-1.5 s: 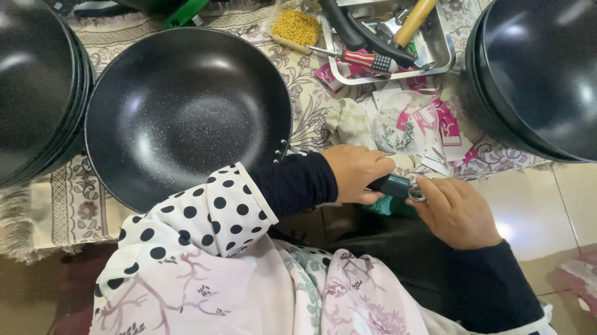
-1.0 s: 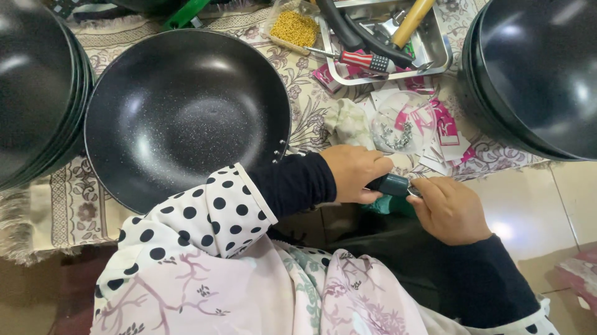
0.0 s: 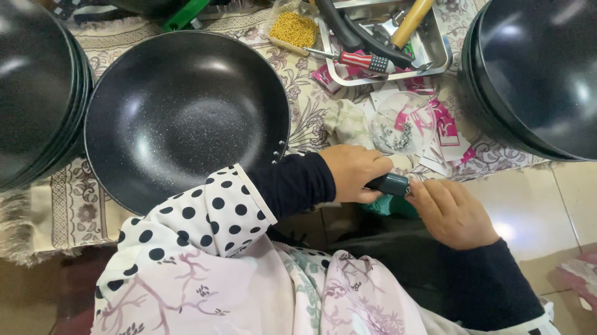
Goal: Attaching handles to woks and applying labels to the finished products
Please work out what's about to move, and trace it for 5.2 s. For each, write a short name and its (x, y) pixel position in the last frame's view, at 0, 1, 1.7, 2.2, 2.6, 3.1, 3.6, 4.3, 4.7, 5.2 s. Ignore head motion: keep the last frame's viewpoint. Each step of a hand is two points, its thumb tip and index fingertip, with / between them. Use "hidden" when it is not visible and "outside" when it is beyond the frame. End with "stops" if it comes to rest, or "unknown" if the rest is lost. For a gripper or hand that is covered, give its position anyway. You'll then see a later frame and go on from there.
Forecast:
black speckled wok with handle: (188, 123) (188, 123) (191, 120) (191, 115) (205, 113) (206, 116) (197, 115) (194, 117) stops
metal hanging ring screw: (410, 189) (412, 192) hidden hidden hidden (425, 189) (422, 171) (418, 165) (415, 167) (407, 168)
left hand: (378, 194)/(378, 172) (378, 195)/(377, 171) (337, 186)/(345, 159) (304, 165)/(307, 150) (317, 162)/(322, 149) (349, 175)/(346, 153) (347, 164)/(346, 138) (377, 179)/(387, 140) (387, 176)/(391, 149) (388, 179)/(392, 151)
right hand: (409, 199)/(413, 183) (405, 199)/(414, 185) (413, 193)/(411, 185) (415, 186)/(410, 193) (427, 177)/(434, 203) (428, 170)/(432, 196) (420, 175)/(421, 161) (417, 148)/(419, 166) (410, 165)/(420, 150) (411, 163)/(408, 172)

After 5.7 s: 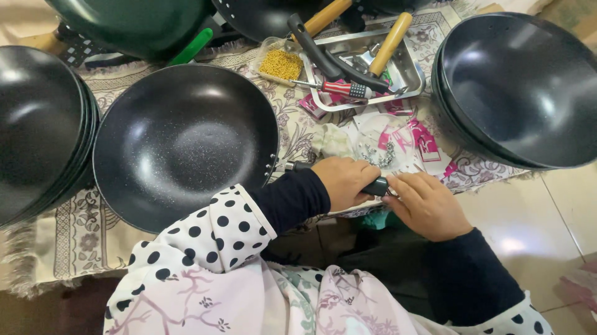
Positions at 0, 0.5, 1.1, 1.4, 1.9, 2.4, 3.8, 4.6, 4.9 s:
left hand: (372, 199)/(374, 171) (371, 201)/(373, 173) (372, 200)/(373, 173) (372, 201)/(374, 174) (369, 202)/(371, 173) (321, 183)/(314, 165) (320, 182)/(313, 167) stops
right hand: (386, 196)/(387, 177) (396, 179)/(390, 196) (391, 196)/(388, 179) (393, 197)/(388, 182) (388, 198)/(388, 179) (392, 190)/(389, 189) (395, 185)/(394, 194) (362, 193)/(380, 181) (362, 199)/(385, 190)

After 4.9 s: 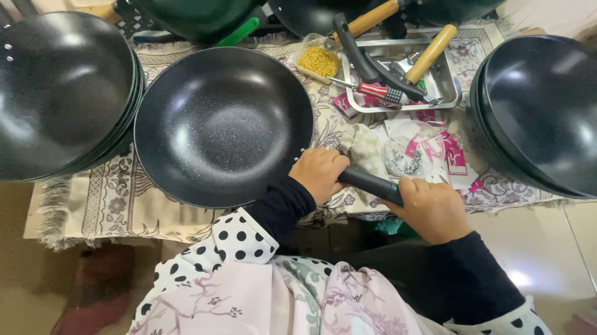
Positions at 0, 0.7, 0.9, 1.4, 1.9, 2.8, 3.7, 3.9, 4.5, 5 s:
clear tub of gold bead chains: (318, 61) (318, 61) (318, 61) (318, 61) (318, 61) (313, 59) (316, 74) (316, 74) (314, 73) (321, 74)
left hand: (344, 184)/(342, 167) (345, 178)/(341, 164) (344, 176)/(342, 162) (349, 191)/(350, 156) (301, 124)/(303, 107) (303, 110)/(304, 81) (300, 115)/(304, 82) (300, 116)/(303, 82) (303, 118)/(306, 83) (306, 116)/(308, 85)
right hand: (386, 201)/(411, 195) (423, 191)/(420, 206) (425, 186)/(420, 202) (424, 186)/(420, 188) (382, 125)/(385, 127) (320, 84)/(324, 81) (326, 80)/(332, 82) (326, 81)/(331, 83) (326, 83)/(330, 85) (346, 50)/(348, 48)

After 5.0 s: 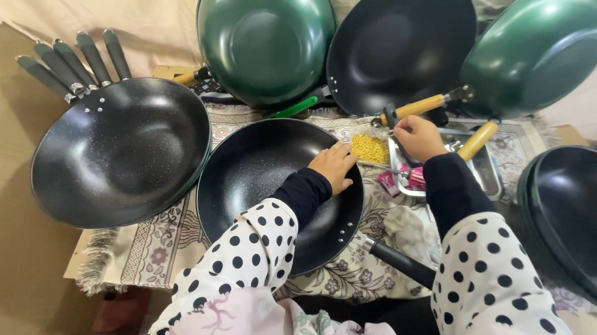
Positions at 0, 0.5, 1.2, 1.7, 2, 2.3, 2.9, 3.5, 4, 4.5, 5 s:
pink and white paper tag: hidden hidden hidden hidden hidden hidden hidden (503, 245) (494, 244) (480, 232) (446, 237)
small gold bead chain: (393, 138) (417, 198) (450, 281) hidden hidden hidden hidden hidden hidden hidden hidden
clear plastic cup of rivets: (459, 244) (459, 244) (459, 244) (459, 244) (459, 244) (447, 236) (452, 217) (477, 225) stops
left hand: (351, 184)/(357, 157) (421, 213)/(420, 188) (447, 281)/(445, 272) (493, 261)/(488, 253) (476, 237)/(469, 232) (428, 232)/(432, 221) (463, 268)/(470, 253) (484, 255)/(488, 244) (483, 244)/(492, 232) (473, 238)/(475, 224) (449, 243)/(449, 238)
right hand: (395, 131)/(397, 128) (430, 200)/(425, 194) (457, 286)/(454, 278) (494, 259)/(497, 252) (537, 242)/(535, 240) (507, 263)/(504, 256) (488, 261)/(498, 263) (489, 253)/(495, 254) (502, 264)/(507, 261) (515, 255)/(521, 241) (507, 263)/(504, 248)

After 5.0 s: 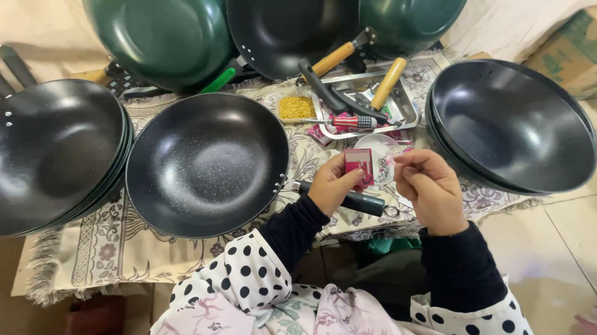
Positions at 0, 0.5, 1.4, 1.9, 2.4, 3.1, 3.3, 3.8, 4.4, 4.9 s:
pink and white paper tag: (358, 165) (333, 175) (322, 159) (348, 178) (347, 170) (340, 168) (337, 172) (335, 177) (338, 172) (332, 175)
left hand: (363, 171)/(364, 166) (337, 176)/(338, 169) (327, 158)/(326, 159) (355, 183)/(351, 170) (348, 183)/(343, 165) (324, 170)/(319, 159) (322, 168)/(319, 158) (324, 173)/(322, 167) (327, 179)/(327, 176) (331, 185)/(331, 176)
right hand: (406, 172)/(399, 158) (359, 164)/(350, 155) (356, 164)/(353, 158) (365, 162)/(359, 155) (365, 160)/(363, 158) (353, 176)/(352, 179) (349, 171)/(348, 166) (348, 183)/(348, 181) (351, 188)/(346, 184) (338, 178)/(340, 168)

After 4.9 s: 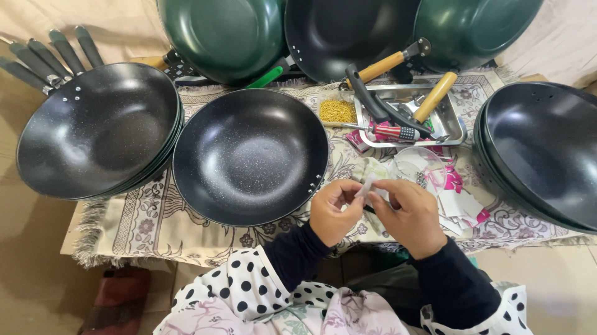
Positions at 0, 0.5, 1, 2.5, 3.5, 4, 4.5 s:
pink and white paper tag: (367, 188) (368, 197) (366, 187) (387, 230) (366, 234) (366, 219) (357, 225)
small gold bead chain: hidden hidden hidden (388, 210) (378, 197) (351, 195) (341, 204)
left hand: (364, 197)/(364, 189) (365, 203)/(368, 195) (357, 195)/(356, 175) (378, 226)/(373, 222) (358, 229)/(355, 228) (357, 215)/(350, 213) (348, 221)/(340, 214)
right hand: (373, 192)/(376, 183) (374, 192)/(373, 190) (369, 199)/(372, 193) (405, 200)/(396, 192) (390, 188)/(397, 178) (363, 196)/(372, 189) (353, 206)/(355, 202)

